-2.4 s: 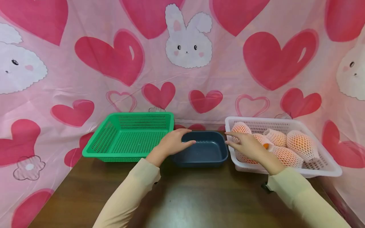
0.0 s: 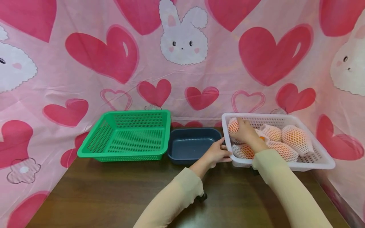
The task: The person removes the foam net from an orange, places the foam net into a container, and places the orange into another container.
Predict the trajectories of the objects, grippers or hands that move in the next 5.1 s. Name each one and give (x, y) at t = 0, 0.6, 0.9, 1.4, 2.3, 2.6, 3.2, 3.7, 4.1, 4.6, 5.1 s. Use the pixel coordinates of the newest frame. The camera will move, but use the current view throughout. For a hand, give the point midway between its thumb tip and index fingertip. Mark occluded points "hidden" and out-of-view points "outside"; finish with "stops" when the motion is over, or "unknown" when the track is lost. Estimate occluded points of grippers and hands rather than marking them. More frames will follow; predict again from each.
orange: (234, 128) (234, 128) (236, 128) (239, 128) (242, 132) (240, 136) (226, 145) (218, 155) (208, 167) (200, 176) (196, 178)
white foam net: (234, 127) (234, 127) (235, 127) (239, 127) (242, 131) (240, 135) (226, 145) (218, 155) (208, 167) (201, 176) (196, 178)
left hand: (231, 145) (230, 146) (230, 146) (230, 147) (228, 147) (223, 149) (215, 162) (198, 171) (191, 173) (189, 173) (187, 174)
right hand: (236, 126) (235, 126) (237, 126) (240, 126) (241, 131) (238, 133) (224, 144) (216, 155) (206, 167) (198, 176) (194, 179)

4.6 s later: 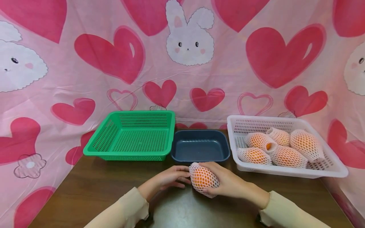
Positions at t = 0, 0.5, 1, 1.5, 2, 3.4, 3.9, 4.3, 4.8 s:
orange: (203, 179) (199, 180) (198, 183) (199, 185) (201, 186) (201, 189) (202, 192) stops
white foam net: (204, 179) (199, 180) (199, 183) (200, 184) (202, 185) (202, 187) (203, 191) stops
left hand: (192, 175) (190, 176) (193, 176) (194, 177) (194, 176) (197, 179) stops

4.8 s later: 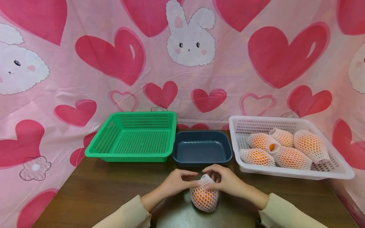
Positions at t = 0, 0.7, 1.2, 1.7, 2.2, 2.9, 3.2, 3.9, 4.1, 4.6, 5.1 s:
orange: (204, 196) (203, 192) (201, 190) (200, 191) (199, 192) (199, 191) (200, 192) (193, 192) (194, 192) (192, 192) (190, 191)
white foam net: (205, 193) (204, 190) (201, 189) (201, 189) (200, 191) (199, 189) (200, 190) (194, 187) (195, 187) (193, 187) (191, 183)
left hand: (199, 181) (200, 183) (199, 177) (198, 182) (197, 181) (198, 184) (197, 183) (195, 177) (194, 184) (190, 179) (191, 183)
right hand: (204, 183) (205, 183) (204, 183) (202, 185) (202, 187) (200, 186) (201, 187) (198, 185) (199, 188) (195, 184) (194, 182)

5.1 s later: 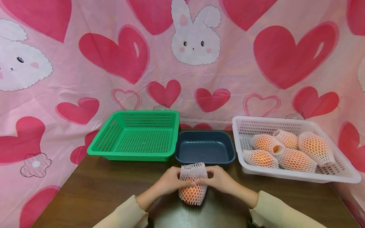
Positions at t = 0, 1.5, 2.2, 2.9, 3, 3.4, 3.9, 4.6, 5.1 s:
white foam net: (193, 184) (188, 179) (187, 177) (188, 171) (189, 168) (192, 156) (199, 142) (195, 147) (195, 150)
right hand: (196, 182) (193, 177) (192, 178) (195, 169) (195, 166) (199, 154) (205, 142) (203, 146) (202, 150)

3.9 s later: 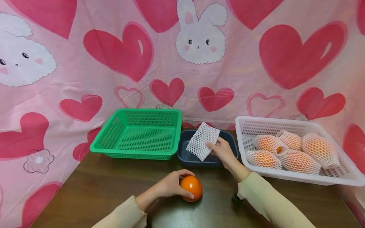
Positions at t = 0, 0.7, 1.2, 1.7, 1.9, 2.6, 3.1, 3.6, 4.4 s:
orange: (190, 189) (191, 189) (192, 190) (192, 189) (193, 189) (193, 189) (187, 181) (175, 163) (145, 139)
white foam net: (203, 141) (198, 146) (197, 149) (196, 149) (199, 149) stops
left hand: (194, 188) (195, 189) (195, 189) (196, 189) (198, 190) (198, 189) (192, 180) (180, 162) (148, 135)
right hand: (208, 141) (205, 146) (204, 150) (207, 144) (204, 147) (204, 144) (203, 137) (189, 138) (177, 140)

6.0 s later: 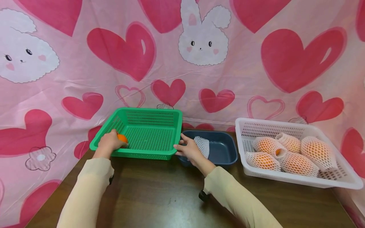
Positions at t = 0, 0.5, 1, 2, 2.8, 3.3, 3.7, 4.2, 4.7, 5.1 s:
left hand: (120, 141) (120, 144) (120, 142) (121, 139) (131, 129) (150, 127) (171, 131) (196, 136) (215, 146) (229, 152)
right hand: (178, 140) (178, 140) (178, 140) (179, 140) (186, 140) (204, 140) (220, 140) (235, 142) (246, 147) (252, 151)

